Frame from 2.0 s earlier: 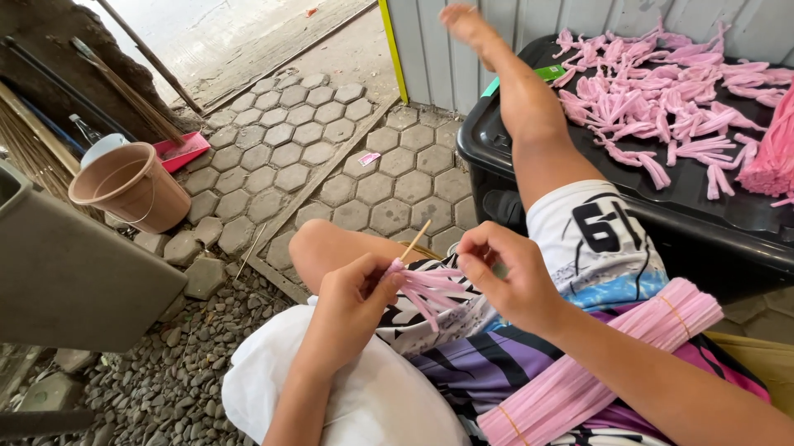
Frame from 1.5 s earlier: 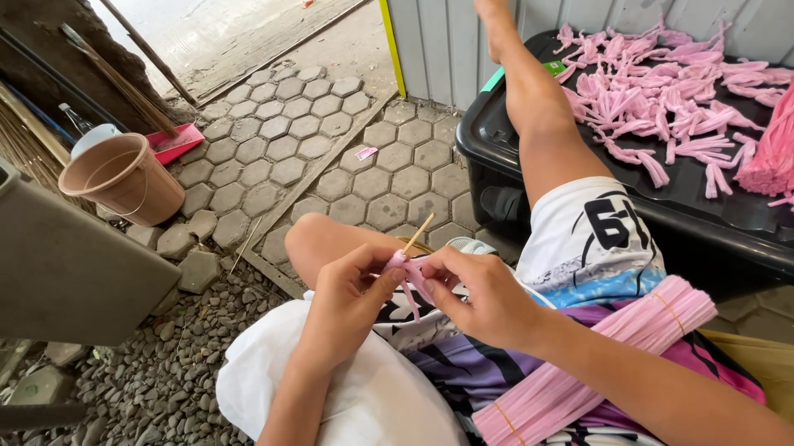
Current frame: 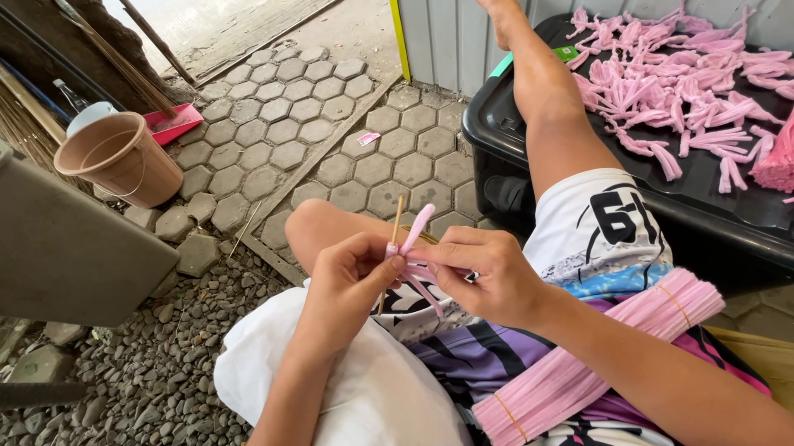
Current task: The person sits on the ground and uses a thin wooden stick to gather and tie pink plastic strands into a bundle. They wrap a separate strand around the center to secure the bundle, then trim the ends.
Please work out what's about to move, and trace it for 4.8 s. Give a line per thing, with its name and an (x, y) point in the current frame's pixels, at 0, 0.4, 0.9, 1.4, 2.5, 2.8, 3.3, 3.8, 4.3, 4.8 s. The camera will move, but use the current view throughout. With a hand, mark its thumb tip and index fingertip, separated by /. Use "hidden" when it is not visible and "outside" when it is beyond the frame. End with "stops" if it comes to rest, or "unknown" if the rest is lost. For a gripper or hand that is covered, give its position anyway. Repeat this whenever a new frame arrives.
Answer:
small bunch of pink fuzzy strands: (411, 256) (412, 262) (412, 264) (416, 272) (406, 270) (414, 261) (418, 278) (418, 269) (324, 236) (422, 248)
thin wooden stick: (392, 249) (392, 255) (386, 258) (392, 259) (379, 256) (399, 241) (418, 245) (416, 248) (294, 214) (393, 239)
left hand: (403, 258)/(407, 255) (404, 257)/(405, 256) (403, 263)/(408, 263) (415, 272)/(414, 279) (408, 266)/(403, 282) (409, 258)/(406, 251) (411, 257)/(415, 272) (411, 253)/(411, 262) (304, 224)/(314, 229) (404, 256)/(407, 258)
right hand: (430, 258)/(405, 253) (438, 260)/(413, 265) (443, 252)/(423, 244) (427, 276)/(422, 268) (447, 266)/(454, 274) (460, 261)/(464, 259) (425, 264)/(420, 265) (437, 260)/(432, 255) (489, 231)/(509, 246) (464, 242)/(460, 262)

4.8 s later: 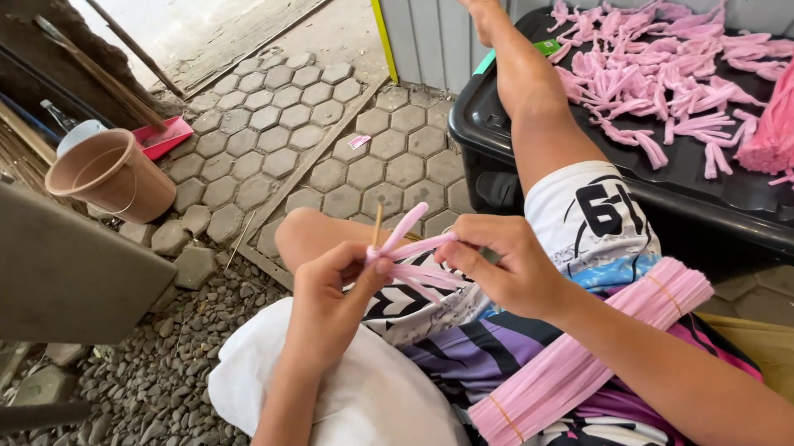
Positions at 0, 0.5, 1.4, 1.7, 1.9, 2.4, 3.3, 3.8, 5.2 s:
small bunch of pink fuzzy strands: (403, 255) (405, 276) (392, 253) (400, 255) (380, 242) (383, 243) (384, 244) (390, 250) (393, 256)
thin wooden stick: (375, 248) (378, 259) (362, 261) (379, 272) (364, 263) (363, 266) (360, 268) (361, 274) (364, 275)
left hand: (386, 264)/(390, 265) (393, 270)/(390, 295) (381, 249)/(389, 270) (403, 273)/(393, 280) (378, 261)/(374, 263) (381, 258)/(382, 265) (380, 257)/(378, 267) (382, 262)/(385, 260) (385, 270)/(382, 276)
right hand: (443, 247)/(442, 266) (446, 266)/(452, 273) (435, 261)/(438, 276) (442, 242)/(443, 272) (439, 250)/(440, 281) (434, 262)/(441, 291) (431, 274)/(439, 299) (452, 246)/(446, 263) (431, 254)/(436, 263)

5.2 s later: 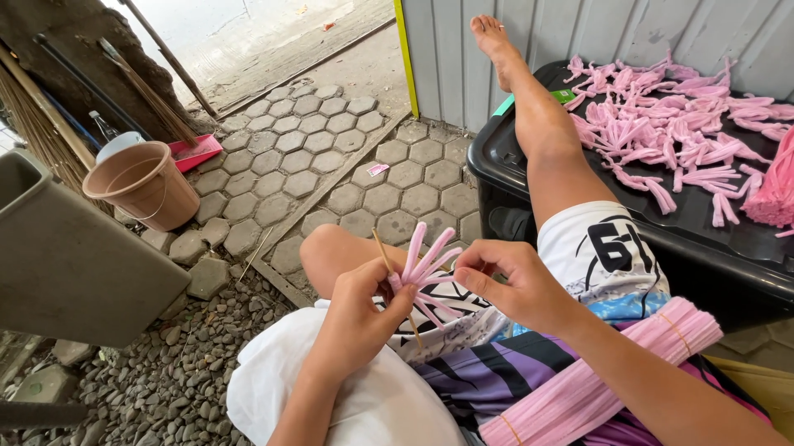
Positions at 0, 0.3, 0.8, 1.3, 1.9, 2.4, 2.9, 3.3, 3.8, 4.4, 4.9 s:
small bunch of pink fuzzy strands: (419, 273) (411, 265) (437, 268) (434, 249) (515, 157) (435, 255) (406, 262) (400, 268) (422, 295) (396, 258) (393, 260)
thin wooden stick: (397, 285) (393, 278) (416, 286) (408, 257) (471, 360) stops
left hand: (411, 285)/(407, 291) (407, 272)/(398, 289) (429, 289)/(416, 298) (414, 281)/(414, 289) (435, 363)/(438, 355) (414, 277)/(419, 268) (415, 275)/(409, 279) (419, 276)/(410, 289) (431, 312)/(417, 326) (409, 262)/(401, 276) (403, 269)/(397, 277)
right hand: (455, 273)/(458, 283) (445, 281)/(460, 301) (433, 280)/(431, 281) (412, 264)/(405, 260) (490, 169)/(483, 169) (421, 272)/(438, 302) (445, 242)/(436, 223) (446, 237)/(437, 226) (421, 284)/(424, 285) (414, 276)/(415, 265) (414, 292)/(410, 293)

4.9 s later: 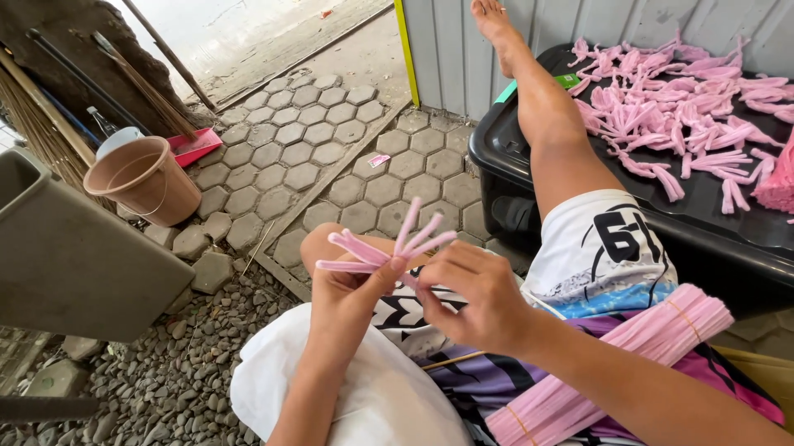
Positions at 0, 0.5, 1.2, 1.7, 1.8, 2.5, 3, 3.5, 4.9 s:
small bunch of pink fuzzy strands: (395, 255) (348, 246) (363, 234) (416, 239) (417, 242) (425, 250) (424, 253) (421, 255) (412, 259)
left hand: (405, 264)/(398, 273) (351, 246)/(359, 245) (367, 231)/(370, 236) (400, 260)/(397, 253) (398, 262)/(397, 260) (408, 265)/(407, 264) (412, 267)/(410, 263) (389, 257)/(392, 258) (318, 227)/(334, 214)
right hand: (416, 288)/(412, 289) (488, 264)/(486, 283) (416, 240)/(410, 240) (433, 234)/(427, 240) (436, 238)/(428, 242) (425, 252)/(417, 259) (431, 250)/(424, 262) (423, 254)/(418, 268) (412, 262)/(410, 284)

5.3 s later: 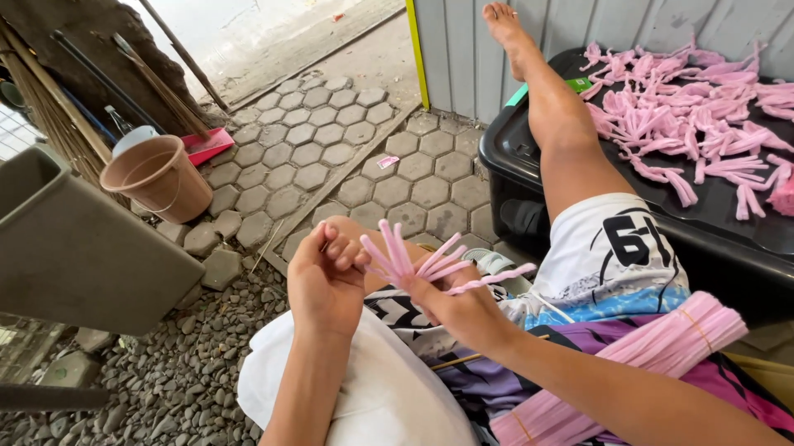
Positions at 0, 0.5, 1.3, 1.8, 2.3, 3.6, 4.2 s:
small bunch of pink fuzzy strands: (411, 271) (399, 297) (432, 244) (409, 258) (399, 255) (417, 271) (418, 273)
left hand: (320, 227)/(331, 239) (309, 242)/(309, 257) (429, 271)/(463, 244) (425, 284)/(431, 244) (411, 261)/(409, 227) (439, 303)/(458, 291) (439, 311)/(461, 301)
right hand: (401, 277)/(408, 298) (386, 308)/(399, 328) (424, 255)/(414, 269) (420, 277)/(422, 280) (432, 266)/(438, 259) (487, 220)/(478, 224) (441, 271)/(441, 270)

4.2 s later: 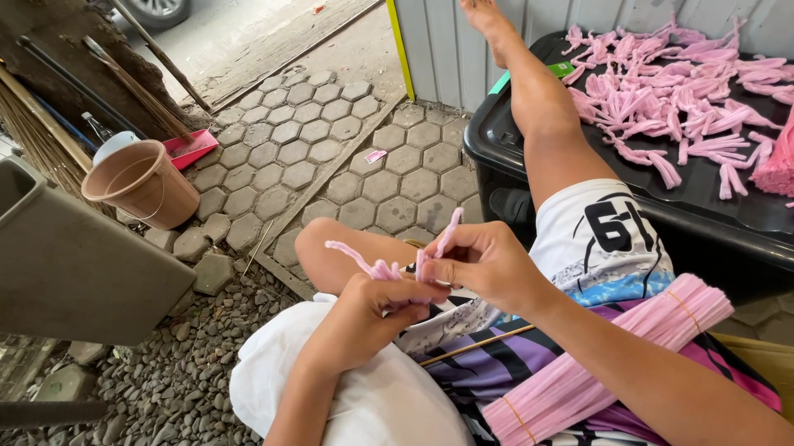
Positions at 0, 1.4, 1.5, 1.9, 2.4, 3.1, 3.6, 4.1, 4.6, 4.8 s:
small bunch of pink fuzzy strands: (399, 271) (381, 279) (358, 267) (368, 260) (345, 255) (360, 256) (368, 255) (354, 261) (344, 255) (346, 255)
left hand: (423, 309)/(444, 298) (354, 302)/(438, 275) (346, 298)/(404, 238) (377, 305)/(405, 219) (369, 270)/(372, 209) (388, 265)/(393, 220) (376, 269)/(402, 218) (374, 273)/(396, 213) (370, 250)/(385, 217) (373, 250)/(390, 223)
right hand: (422, 269)/(422, 268) (429, 252)/(393, 251) (430, 256)/(410, 265) (415, 268)/(407, 265) (391, 266)/(390, 262) (395, 265)/(397, 274) (405, 267)/(401, 262) (405, 255)/(386, 244) (391, 271)/(391, 264) (392, 272)/(392, 266)

